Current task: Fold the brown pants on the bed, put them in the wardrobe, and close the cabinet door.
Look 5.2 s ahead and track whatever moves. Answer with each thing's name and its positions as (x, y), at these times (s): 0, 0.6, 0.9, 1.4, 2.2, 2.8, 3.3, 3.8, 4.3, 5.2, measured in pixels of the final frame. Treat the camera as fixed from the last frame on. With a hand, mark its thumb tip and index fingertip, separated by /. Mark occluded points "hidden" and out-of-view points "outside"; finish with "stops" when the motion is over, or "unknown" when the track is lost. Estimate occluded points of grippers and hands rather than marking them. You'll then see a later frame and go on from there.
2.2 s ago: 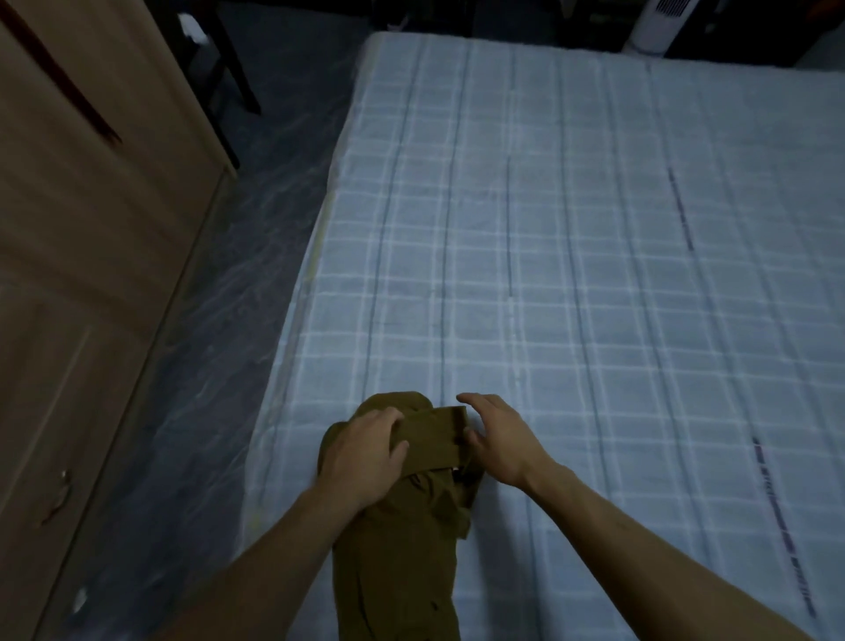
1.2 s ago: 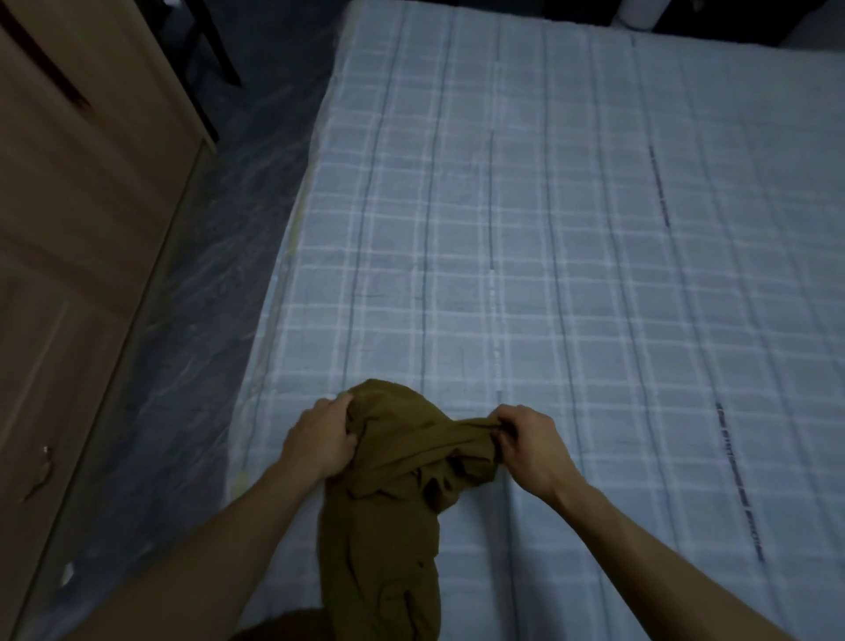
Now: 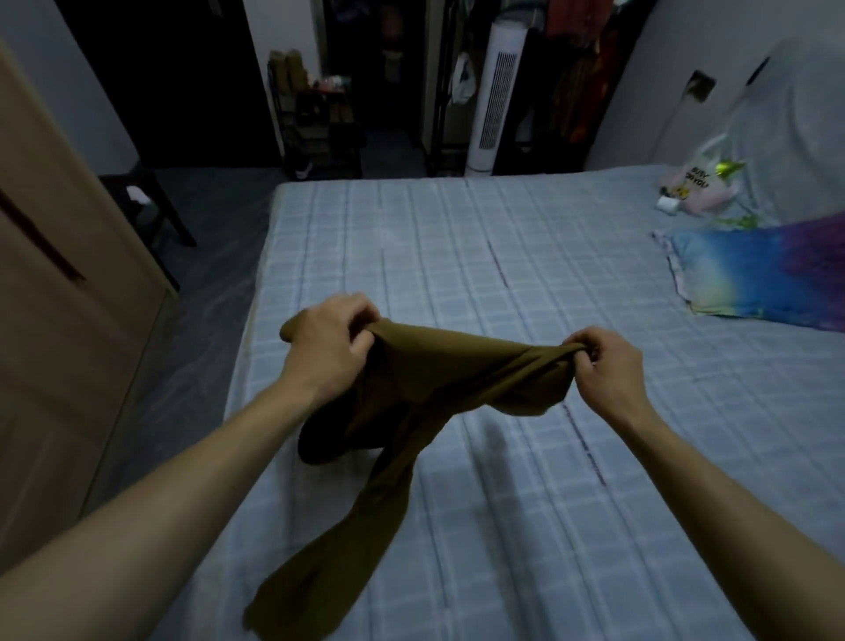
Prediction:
brown pants: (403, 410) (405, 525) (405, 525) (394, 498) (403, 507) (371, 501) (308, 523) (242, 596) outside hidden
left hand: (367, 332)/(375, 323) (339, 435)/(346, 434) (347, 441)/(352, 438) (377, 449)/(368, 431) (384, 486)/(384, 472) (320, 456)/(331, 449) (196, 411)/(225, 403) (25, 410)/(70, 401) outside unknown
right hand: (584, 355)/(567, 349) (480, 449)/(480, 440) (429, 432)/(429, 424) (406, 430)/(404, 421) (401, 429)/(399, 415) (375, 435)/(367, 405) (274, 451)/(248, 407) (356, 484)/(351, 480) (676, 538)/(748, 535) unknown

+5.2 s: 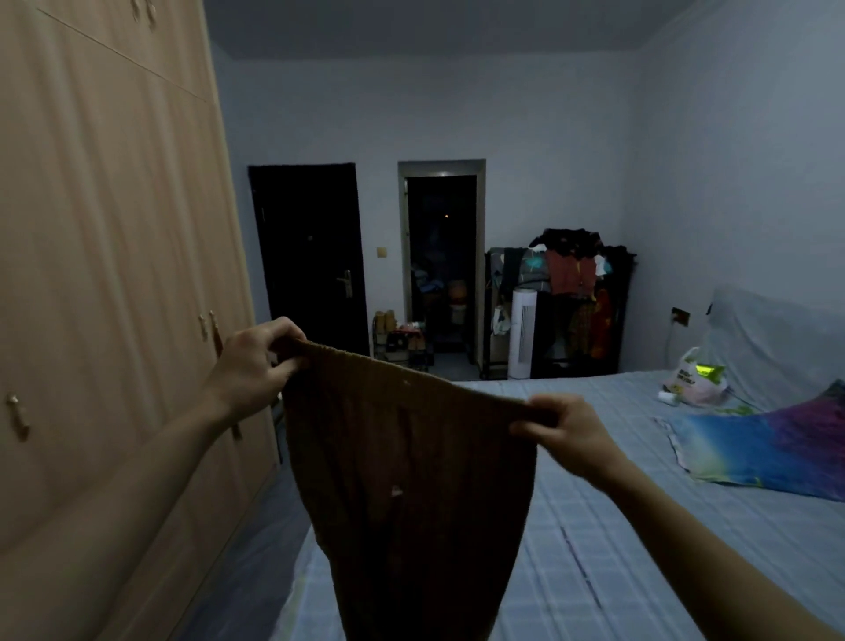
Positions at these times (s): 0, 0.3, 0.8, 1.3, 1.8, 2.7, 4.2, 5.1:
brown pants: (409, 515) (370, 443) (372, 453) (406, 542) (413, 541) (414, 584) (442, 632) hidden
left hand: (304, 361)/(307, 350) (248, 280)/(245, 275) (235, 306)/(235, 295) (261, 397)/(261, 356) (277, 449)/(280, 437) (386, 405)/(411, 421) (387, 467)/(386, 442) unknown
right hand: (515, 428)/(515, 425) (470, 305)/(474, 294) (490, 276)/(503, 259) (548, 368)/(541, 340) (533, 413)/(527, 411) (392, 451)/(406, 420) (481, 452)/(478, 429) outside

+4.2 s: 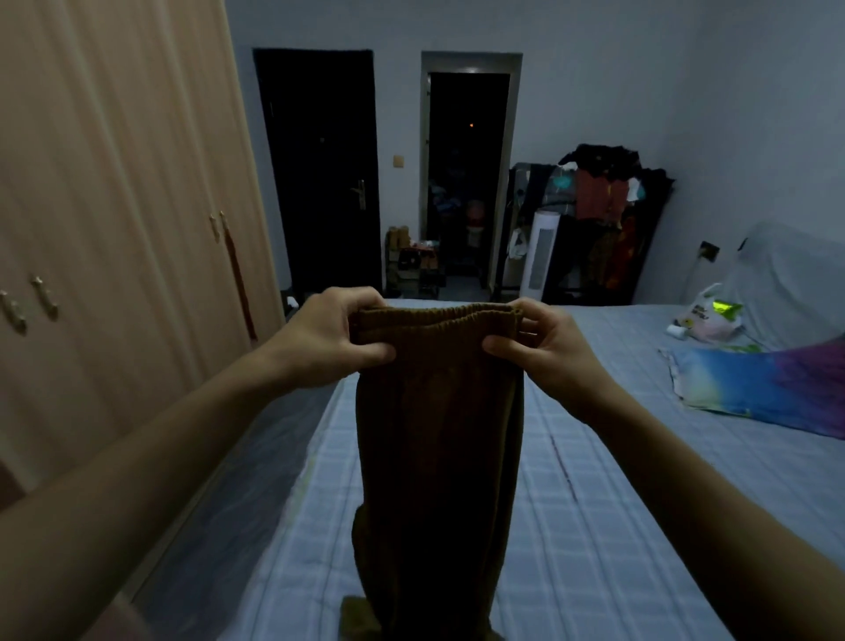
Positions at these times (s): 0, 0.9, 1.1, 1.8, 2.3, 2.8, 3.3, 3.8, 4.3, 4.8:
brown pants: (436, 489) outside hidden outside (444, 504) (517, 383) (447, 297) (459, 229) (484, 476) (472, 544)
right hand: (486, 343)/(486, 323) outside unknown

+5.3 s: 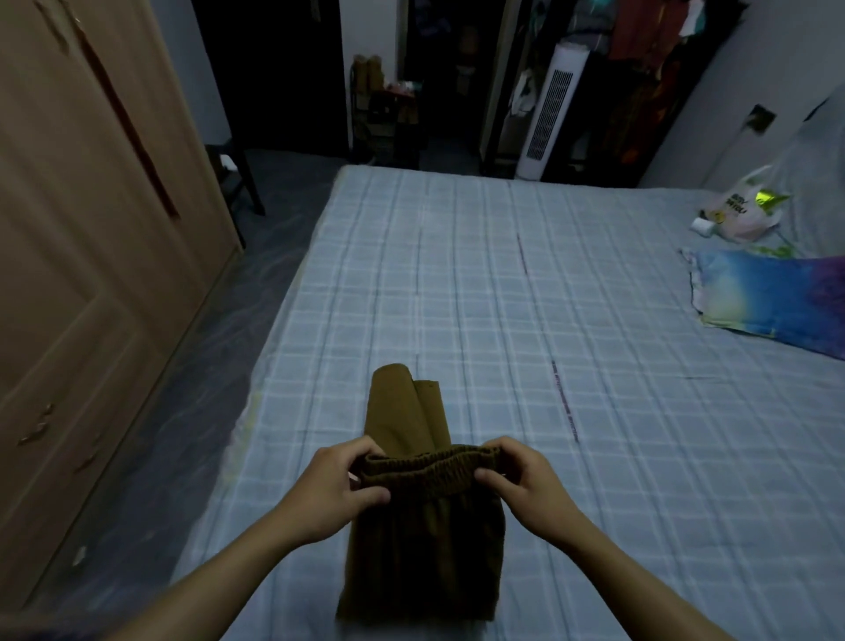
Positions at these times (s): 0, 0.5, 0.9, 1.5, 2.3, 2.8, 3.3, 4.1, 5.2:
brown pants: (422, 509) (409, 442) (409, 436) (405, 447) (406, 473) (409, 474) (409, 461) (409, 408) (407, 406)
left hand: (388, 493)/(384, 477) (379, 399)/(380, 386) (380, 368)/(370, 353) (394, 412)/(389, 386) (394, 491)/(388, 462) (375, 564)/(374, 546) (357, 533)/(363, 530) (367, 370)/(366, 369) (391, 450)/(392, 423)
right hand: (478, 470)/(478, 465) (443, 389)/(442, 384) (431, 364)/(440, 353) (404, 418)/(411, 391) (411, 499)/(413, 467) (441, 570)/(434, 526) (462, 539)/(450, 525) (446, 369)/(449, 374) (422, 459)/(423, 424)

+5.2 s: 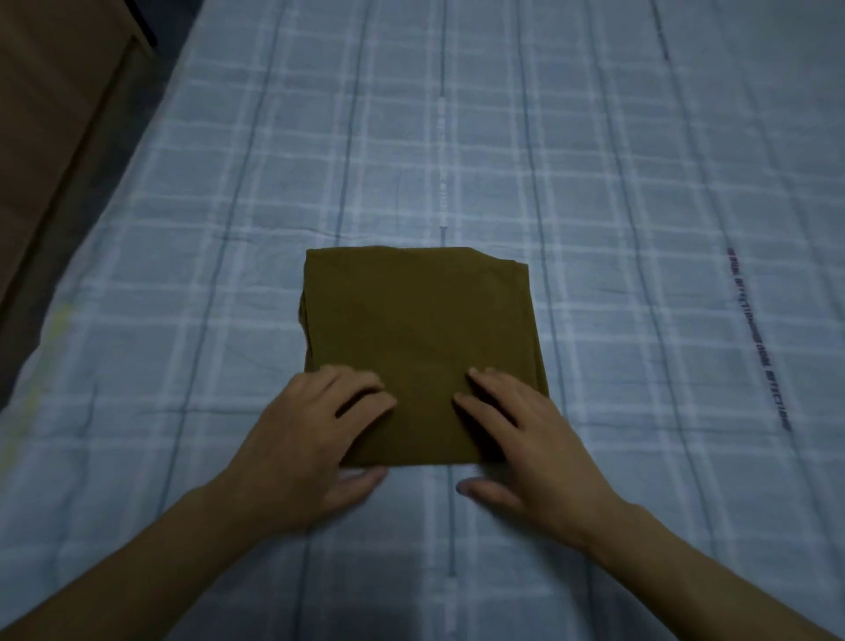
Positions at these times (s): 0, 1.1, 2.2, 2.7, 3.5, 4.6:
brown pants: (422, 354) (443, 502) (419, 437) (425, 443) (453, 482) hidden
left hand: (384, 469)/(387, 397) (340, 492)/(350, 478) (400, 439)/(387, 369) (373, 520)/(393, 428) (249, 597)/(313, 492) unknown
right hand: (459, 482)/(460, 394) (527, 497)/(538, 488) (440, 439)/(451, 377) (452, 526)/(454, 432) (566, 511)/(509, 422) unknown

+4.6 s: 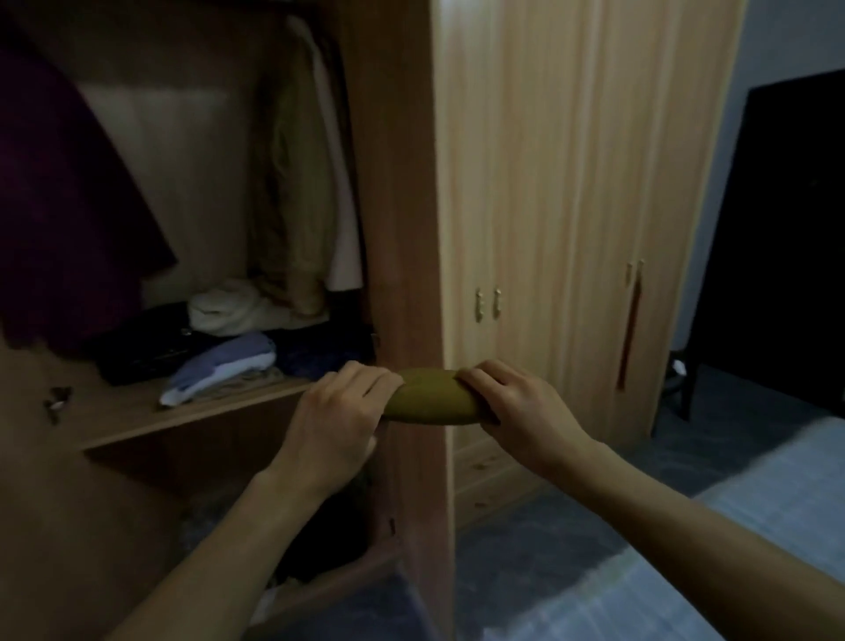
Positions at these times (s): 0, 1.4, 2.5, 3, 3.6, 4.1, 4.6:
brown pants: (433, 397) (204, 350) (112, 365) (107, 378) (112, 403) (114, 399) (120, 391)
left hand: (353, 433)/(386, 385) (158, 390)/(172, 349) (93, 381)/(91, 376) (98, 387)/(93, 385) (131, 434)/(127, 428) (121, 432)/(113, 434) (135, 420)/(125, 408)
right hand: (481, 414)/(461, 375) (252, 359)/(229, 339) (153, 364)/(133, 353) (123, 375)/(98, 371) (137, 412)/(118, 403) (119, 413)/(115, 398) (132, 413)/(130, 398)

